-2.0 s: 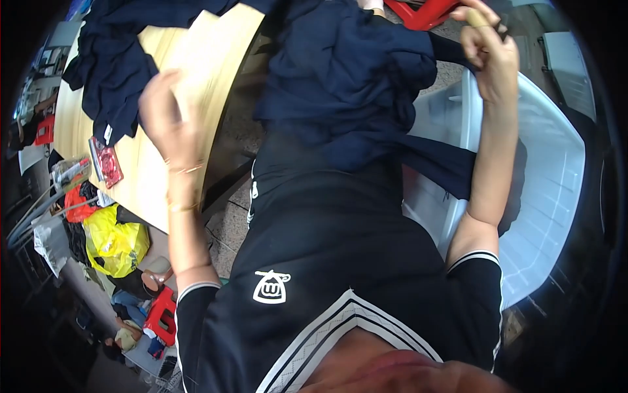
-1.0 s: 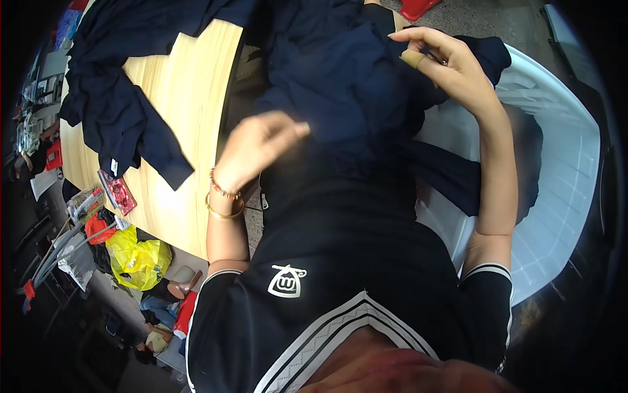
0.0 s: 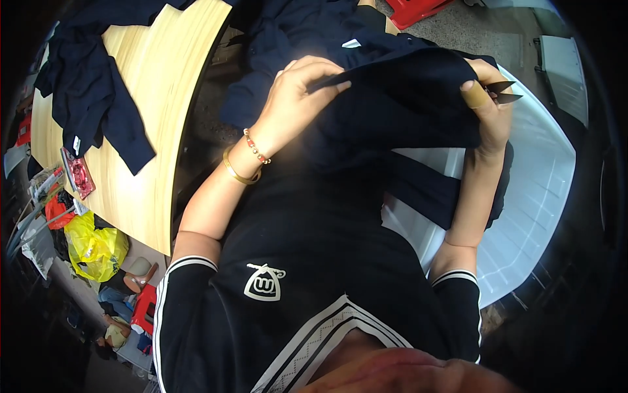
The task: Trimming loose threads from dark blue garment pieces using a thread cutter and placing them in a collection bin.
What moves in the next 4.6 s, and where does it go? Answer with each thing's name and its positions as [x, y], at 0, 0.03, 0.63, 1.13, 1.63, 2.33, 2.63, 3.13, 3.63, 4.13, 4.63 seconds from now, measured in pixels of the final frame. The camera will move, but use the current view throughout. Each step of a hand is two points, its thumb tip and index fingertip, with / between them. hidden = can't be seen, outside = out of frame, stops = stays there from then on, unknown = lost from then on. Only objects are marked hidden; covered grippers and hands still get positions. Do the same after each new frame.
black thread snips: [500, 92] [504, 92] [451, 71] [392, 90] [380, 82] [377, 79] [378, 80] [393, 77] [408, 74] [393, 84] [388, 82]
dark blue garment: [378, 93] [380, 93] [341, 84] [334, 86] [339, 91] [340, 92] [345, 92] [366, 86] [352, 91] [354, 95] [356, 98]
left hand: [340, 88]/[340, 74] [337, 86]/[340, 74] [294, 54]/[296, 54] [319, 65]/[336, 69] [341, 71]/[349, 76] [341, 74]/[351, 78] [351, 72]/[357, 83] [330, 77]/[342, 66] [329, 70]/[344, 59] [338, 75]/[352, 65] [340, 77]/[355, 70]
right hand: [459, 86]/[444, 68] [465, 85]/[450, 67] [423, 64]/[429, 48] [372, 103]/[367, 65] [378, 95]/[370, 61] [379, 94]/[369, 61] [381, 92]/[372, 67] [430, 64]/[434, 59] [393, 86]/[388, 53] [386, 96]/[375, 63] [387, 97]/[377, 71]

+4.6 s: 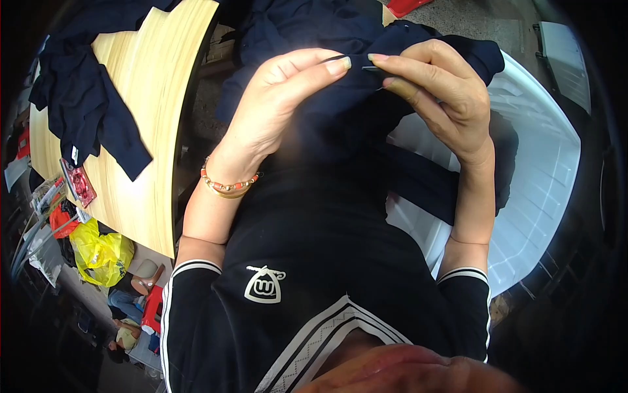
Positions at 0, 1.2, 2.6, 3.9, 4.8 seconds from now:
black thread snips: [385, 72] [373, 77] [503, 79] [391, 86] [381, 103]
dark blue garment: [348, 90] [325, 106] [112, 44] [120, 80] [120, 80]
dark blue garment: hidden hidden [343, 82] [330, 100] [316, 104]
left hand: [333, 69]/[349, 60] [336, 72]/[333, 24] [68, 41]/[78, 21] [335, 111]/[330, 106] [333, 116]/[332, 106]
right hand: [385, 87]/[372, 60] [374, 92]/[359, 59] [511, 51]/[510, 26] [385, 95]/[385, 74] [379, 109]/[374, 92]

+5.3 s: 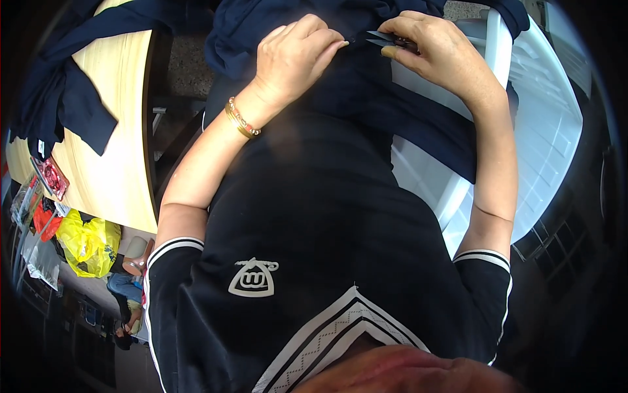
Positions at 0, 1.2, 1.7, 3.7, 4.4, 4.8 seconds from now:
black thread snips: [392, 40] [394, 35] [369, 43] [450, 5] [397, 4] [390, 4]
dark blue garment: [324, 34] [325, 34] [329, 40] [376, 7] outside [357, 19]
left hand: [341, 44]/[340, 38] [337, 39]/[334, 35] [336, 48]/[331, 42] outside outside outside
right hand: [389, 48]/[384, 28] [391, 48]/[391, 27] [380, 56]/[372, 37] [424, 11]/outside [395, 21]/outside [393, 24]/outside

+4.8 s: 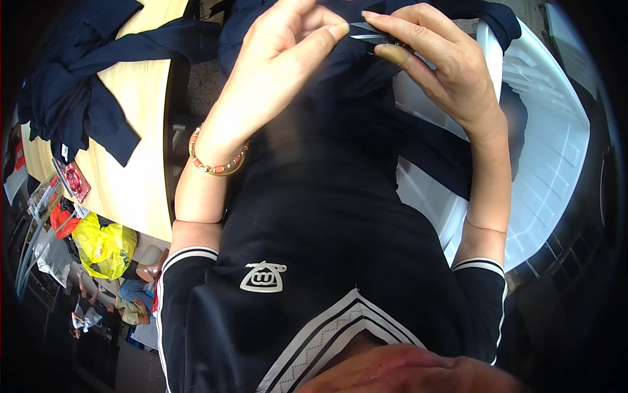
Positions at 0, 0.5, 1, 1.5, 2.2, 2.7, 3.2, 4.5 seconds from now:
black thread snips: [378, 35] [381, 35] [383, 40] [423, 48] [459, 20] [497, 30] [458, 32] [427, 48]
dark blue garment: [339, 59] [344, 58] [346, 59] [355, 62] [338, 38] [371, 54] [354, 55] [354, 66]
left hand: [346, 26]/outside [345, 24]/outside [350, 24]/outside [350, 28]/[365, 19] [413, 93]/[394, 45] [358, 65]/[370, 31] [314, 36]/[328, 21] [359, 41]/[375, 36]
right hand: [383, 54]/[374, 17] [386, 54]/[377, 16] [387, 57]/[375, 25] [396, 58]/[398, 46] [439, 25]/[444, 28] [468, 33]/[474, 26] [427, 32]/[440, 31] [398, 60]/[391, 21]

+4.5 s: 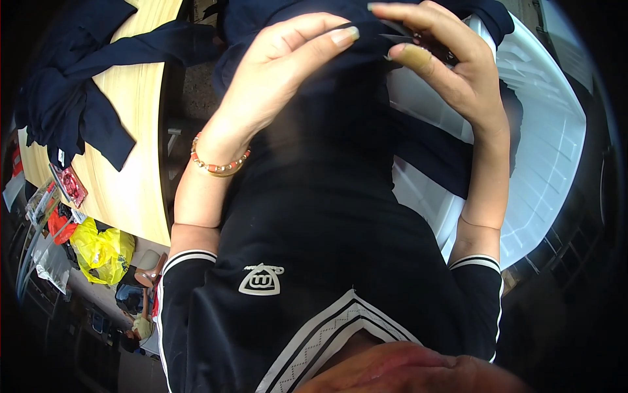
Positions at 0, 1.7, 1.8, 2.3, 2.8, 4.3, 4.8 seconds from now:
black thread snips: [417, 42] [411, 32] [439, 21] [511, 29] [496, 9] [519, 21] [518, 16]
dark blue garment: [343, 64] [317, 16] [314, 11] outside [97, 24] hidden hidden
dark blue garment: hidden hidden hidden hidden [327, 25] [420, 18] [393, 11]
left hand: [347, 38]/[364, 32] [366, 47]/[371, 37] [365, 72]/[354, 67] unknown
right hand: [387, 55]/[379, 16] [408, 43]/[405, 10] [424, 32]/outside [500, 34]/[510, 11] [476, 14]/outside [504, 11]/[495, 19] [498, 4]/[485, 0]

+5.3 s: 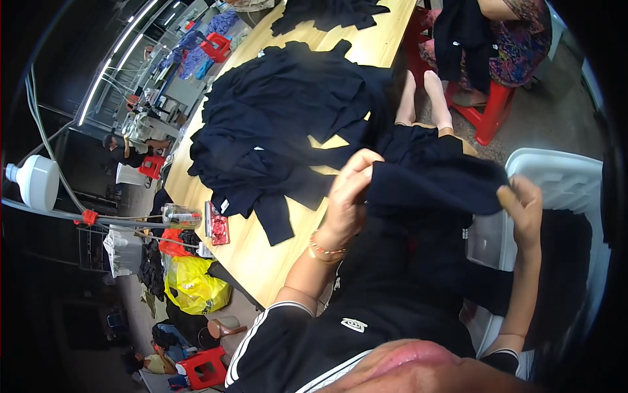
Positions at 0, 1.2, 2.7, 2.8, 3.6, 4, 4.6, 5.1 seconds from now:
black thread snips: hidden [425, 191] [442, 183] [444, 184] [424, 189] [426, 190] [481, 164] [455, 180]
dark blue garment: [432, 182] [404, 215] [416, 214] [416, 211] [407, 216] [407, 217] [429, 209] [420, 214]
left hand: [370, 167]/[381, 168] [390, 193]/[394, 191] [400, 175]/[404, 172] [395, 173]/[399, 171] [406, 183]/[408, 169] [407, 181]/[410, 168] [407, 200]/[415, 193] [403, 197]/[409, 190]
right hand: [498, 190]/[511, 205] [423, 202]/[426, 184] [419, 194]/[426, 190] [423, 196]/[430, 195] [426, 197]/[421, 177] [429, 197]/[424, 182] [458, 163]/[460, 163] [440, 187]/[438, 165]

